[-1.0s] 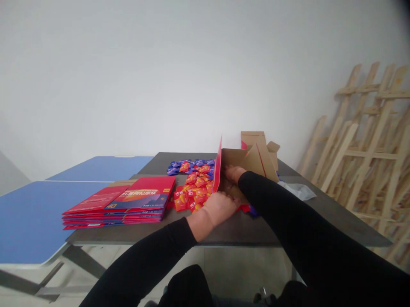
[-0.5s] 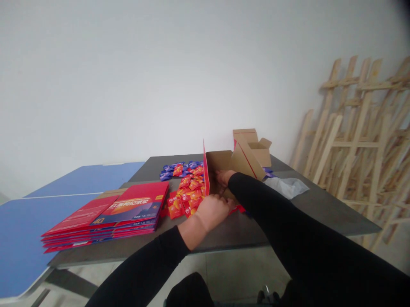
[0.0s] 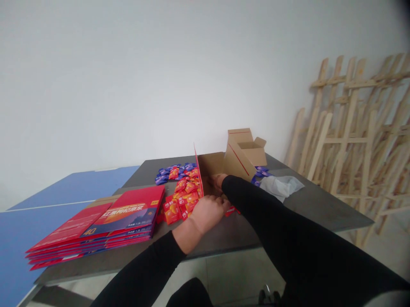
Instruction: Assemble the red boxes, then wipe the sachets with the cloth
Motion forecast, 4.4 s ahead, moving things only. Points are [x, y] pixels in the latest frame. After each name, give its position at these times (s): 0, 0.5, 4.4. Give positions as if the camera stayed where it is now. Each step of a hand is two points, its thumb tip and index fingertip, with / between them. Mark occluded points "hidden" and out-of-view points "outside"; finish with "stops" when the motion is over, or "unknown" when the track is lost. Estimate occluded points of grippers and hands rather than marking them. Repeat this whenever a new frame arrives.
red cardboard box: [221, 178] [223, 179] [217, 168]
left hand: [223, 208]/[223, 206] [224, 213]/[225, 206] [217, 191]/[216, 193]

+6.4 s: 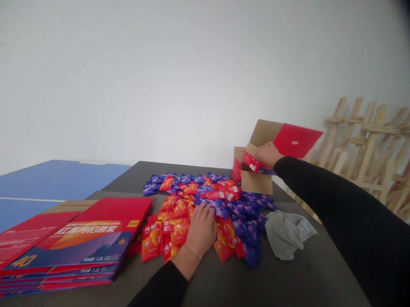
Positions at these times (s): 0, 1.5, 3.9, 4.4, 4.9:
red cardboard box: [277, 149] [261, 152] [269, 164] stops
red cardboard box: [67, 232] [67, 232] [74, 232] [116, 227] [158, 195]
left hand: [212, 221]/[216, 211] [212, 228]/[218, 216] [99, 227]/[94, 219] unknown
right hand: [257, 154]/[261, 157] [238, 159]/[240, 155] [115, 236]/[124, 250] [154, 245]/[163, 240] [199, 224]/[203, 223]

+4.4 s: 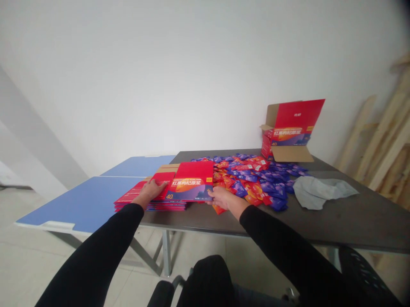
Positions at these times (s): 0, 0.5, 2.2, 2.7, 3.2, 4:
red cardboard box: [179, 182] [200, 166] [238, 172] [236, 173] [238, 174] [240, 177]
right hand: [203, 193]/[207, 191] [231, 183]/[234, 182] [262, 169]/[255, 174] [261, 163]/[252, 168] [280, 141]/[277, 144] unknown

